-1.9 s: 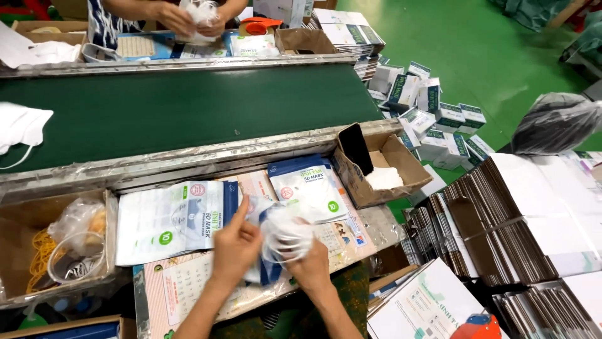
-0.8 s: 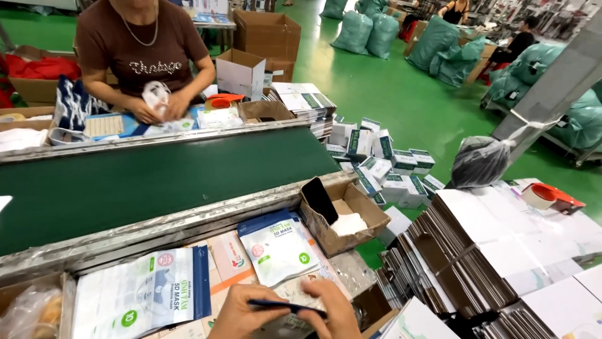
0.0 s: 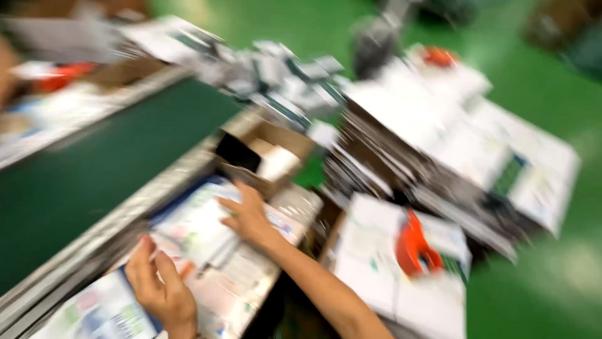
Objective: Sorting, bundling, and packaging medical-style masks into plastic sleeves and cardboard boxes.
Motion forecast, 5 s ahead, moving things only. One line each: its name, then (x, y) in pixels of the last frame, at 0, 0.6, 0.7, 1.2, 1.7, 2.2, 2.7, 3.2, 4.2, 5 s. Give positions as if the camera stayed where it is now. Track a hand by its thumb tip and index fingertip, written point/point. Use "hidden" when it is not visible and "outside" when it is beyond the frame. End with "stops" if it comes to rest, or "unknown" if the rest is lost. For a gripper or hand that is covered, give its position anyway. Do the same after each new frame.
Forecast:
orange tape dispenser: (416, 247) (430, 245) (430, 247) (505, 270) (493, 262) stops
white and green cardboard mask box: (390, 268) (390, 268) (395, 269) (426, 227) (415, 235) (410, 244) (434, 254) (424, 246) (423, 228) (415, 237)
blue-topped plastic mask pouch: (198, 224) (242, 214) stops
left hand: (166, 254)/(150, 241) (379, 320)/(392, 278) (370, 308)/(388, 281) (393, 243)/(396, 230) (427, 239)/(413, 233) (406, 242)/(397, 220) (468, 260)/(438, 217) (448, 249)/(423, 212) (394, 186)/(387, 191) (412, 249)/(366, 180)
right hand: (223, 223)/(220, 200) (405, 275)/(424, 261) (414, 275)/(429, 262) (489, 299)/(504, 287) (460, 225)/(483, 208) (455, 181)/(460, 171) (477, 187)/(476, 178) (469, 185)/(469, 174) (484, 245)/(474, 205) (479, 207)/(495, 185)

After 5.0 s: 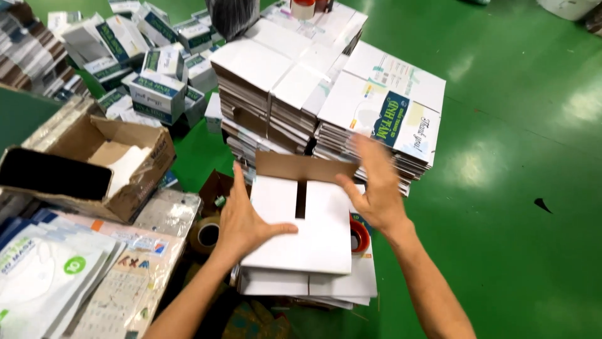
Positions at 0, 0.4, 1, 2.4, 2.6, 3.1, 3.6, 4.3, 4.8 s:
orange tape dispenser: (358, 235) (358, 235) (379, 193) (294, 213) (291, 209) (466, 264) (375, 225) (351, 246) hidden
white and green cardboard mask box: (299, 218) (290, 233) (299, 240) (303, 254) (308, 256) (309, 246) (331, 259) (238, 264) outside
left hand: (296, 234)/(234, 169) (284, 216)/(247, 178) (279, 213)/(252, 182) (249, 226)/(241, 206) (262, 241)/(225, 210) (263, 234)/(247, 199) (294, 283)/(305, 219) (265, 248)/(232, 202) outside
right hand: (343, 177)/(352, 150) (350, 234)/(351, 218) (398, 216)/(401, 194) (319, 210)/(309, 202) (318, 212)/(308, 205) (500, 267)/(480, 246) (359, 239)/(369, 217) (365, 221)/(381, 194) unknown

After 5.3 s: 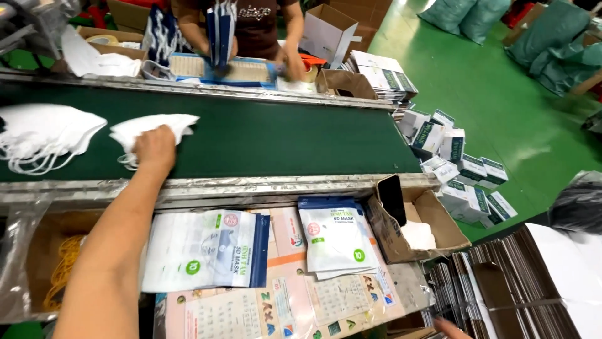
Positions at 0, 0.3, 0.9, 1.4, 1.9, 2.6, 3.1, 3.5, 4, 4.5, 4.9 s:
bundle of white masks: (153, 132) (294, 244) (359, 288) (312, 315) (315, 324) (335, 295) (306, 300) (339, 317) hidden hidden hidden
blue-topped plastic mask pouch: (207, 250) (207, 250) (207, 250) (207, 250) (207, 250) (237, 253) (278, 314) (328, 338) outside (330, 335) (339, 309)
left hand: (170, 145)/(163, 136) (273, 246)/(277, 227) (318, 332)/(317, 275) (302, 329)/(299, 291) outside/(312, 304) (274, 270)/(271, 260) (282, 289)/(275, 245) (323, 323)/(321, 271) (326, 334)/(328, 307) (337, 318)/(334, 308) (342, 291)/(339, 282)
right hand: (405, 337)/(416, 311) (338, 273)/(360, 222) (368, 288)/(376, 275) (309, 323)/(321, 281) (300, 332)/(307, 289) (321, 308)/(331, 286) (298, 303)/(308, 280) (339, 334)/(336, 323) outside/(330, 332) (346, 320)/(352, 315) (351, 294)/(357, 289)

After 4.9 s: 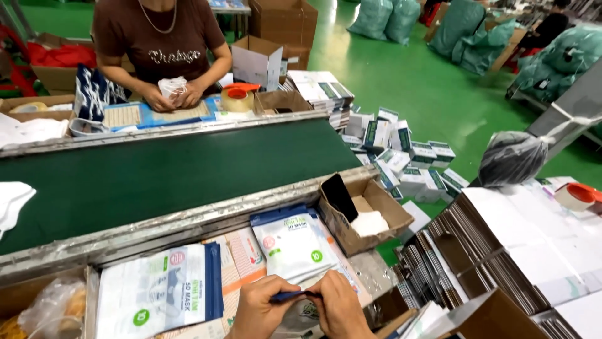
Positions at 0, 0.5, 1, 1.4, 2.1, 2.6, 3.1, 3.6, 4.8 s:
blue-topped plastic mask pouch: (299, 315) (279, 235) (287, 242) stops
bundle of white masks: hidden hidden outside outside outside (59, 200) (180, 210) outside outside
left hand: (299, 296)/(295, 289) (243, 224)/(225, 205) (225, 257)/(258, 248) (224, 281)/(279, 261) (232, 288)/(267, 263) (154, 195)/(116, 168) (180, 222)/(175, 230) (228, 322)/(244, 313) outside/(256, 307)
right hand: (312, 298)/(315, 291) (288, 241)/(308, 206) (300, 266)/(302, 255) (277, 282)/(277, 269) (263, 280)/(263, 272) (340, 292)/(336, 298) (305, 298)/(317, 263) (330, 311)/(326, 282) outside/(263, 308)

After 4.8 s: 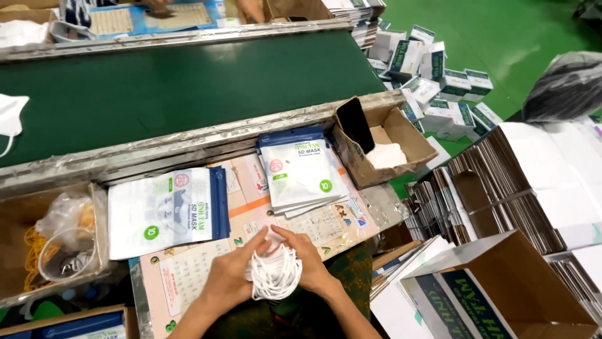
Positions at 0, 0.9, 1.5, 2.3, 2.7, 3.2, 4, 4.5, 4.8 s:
white and green cardboard mask box: (489, 292) (489, 292) (489, 292) (489, 292) (489, 292) (489, 292) (489, 292) (502, 303) (504, 333)
bundle of white masks: (275, 268) (282, 232) (254, 241) hidden hidden hidden hidden hidden hidden
blue-topped plastic mask pouch: (167, 212) (197, 218) (245, 265) (280, 265) (285, 225) (296, 170) hidden hidden hidden
stack of filled mask pouches: (302, 174) (302, 174) (302, 174) (302, 174) (302, 174) (296, 174) (311, 196) outside (528, 323)
left hand: (277, 273)/(266, 227) (243, 220)/(241, 218) (259, 236)/(245, 190) (277, 249)/(279, 235) (272, 187)/(275, 189) (285, 169)/(258, 159) (314, 236)/(292, 178) (455, 336)/(437, 244) outside/(441, 277)
right hand: (271, 269)/(273, 228) (277, 248)/(284, 229) (270, 239)/(262, 220) (294, 257)/(296, 227) (304, 204)/(321, 181) (298, 171)/(331, 148) (318, 230)/(329, 194) outside outside/(509, 311)

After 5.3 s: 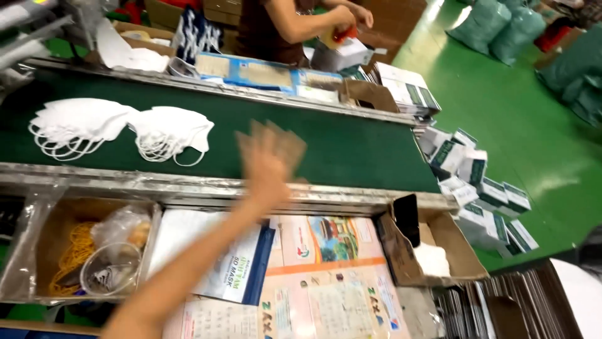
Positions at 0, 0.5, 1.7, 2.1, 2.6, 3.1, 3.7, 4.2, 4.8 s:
bundle of white masks: (169, 132) (241, 137) (329, 301) (326, 314) (333, 278) (323, 278) (343, 286) hidden hidden
blue-topped plastic mask pouch: (221, 259) (221, 259) (221, 259) (221, 259) (203, 236) (252, 262) (325, 289) (334, 309) (335, 307)
left hand: (310, 189)/(299, 142) (231, 153)/(230, 145) (326, 317)/(320, 278) (320, 330)/(325, 298) (266, 244)/(262, 238) (292, 275)/(296, 263) (328, 295)/(330, 270) (342, 326)/(342, 307) (340, 278)/(341, 277)

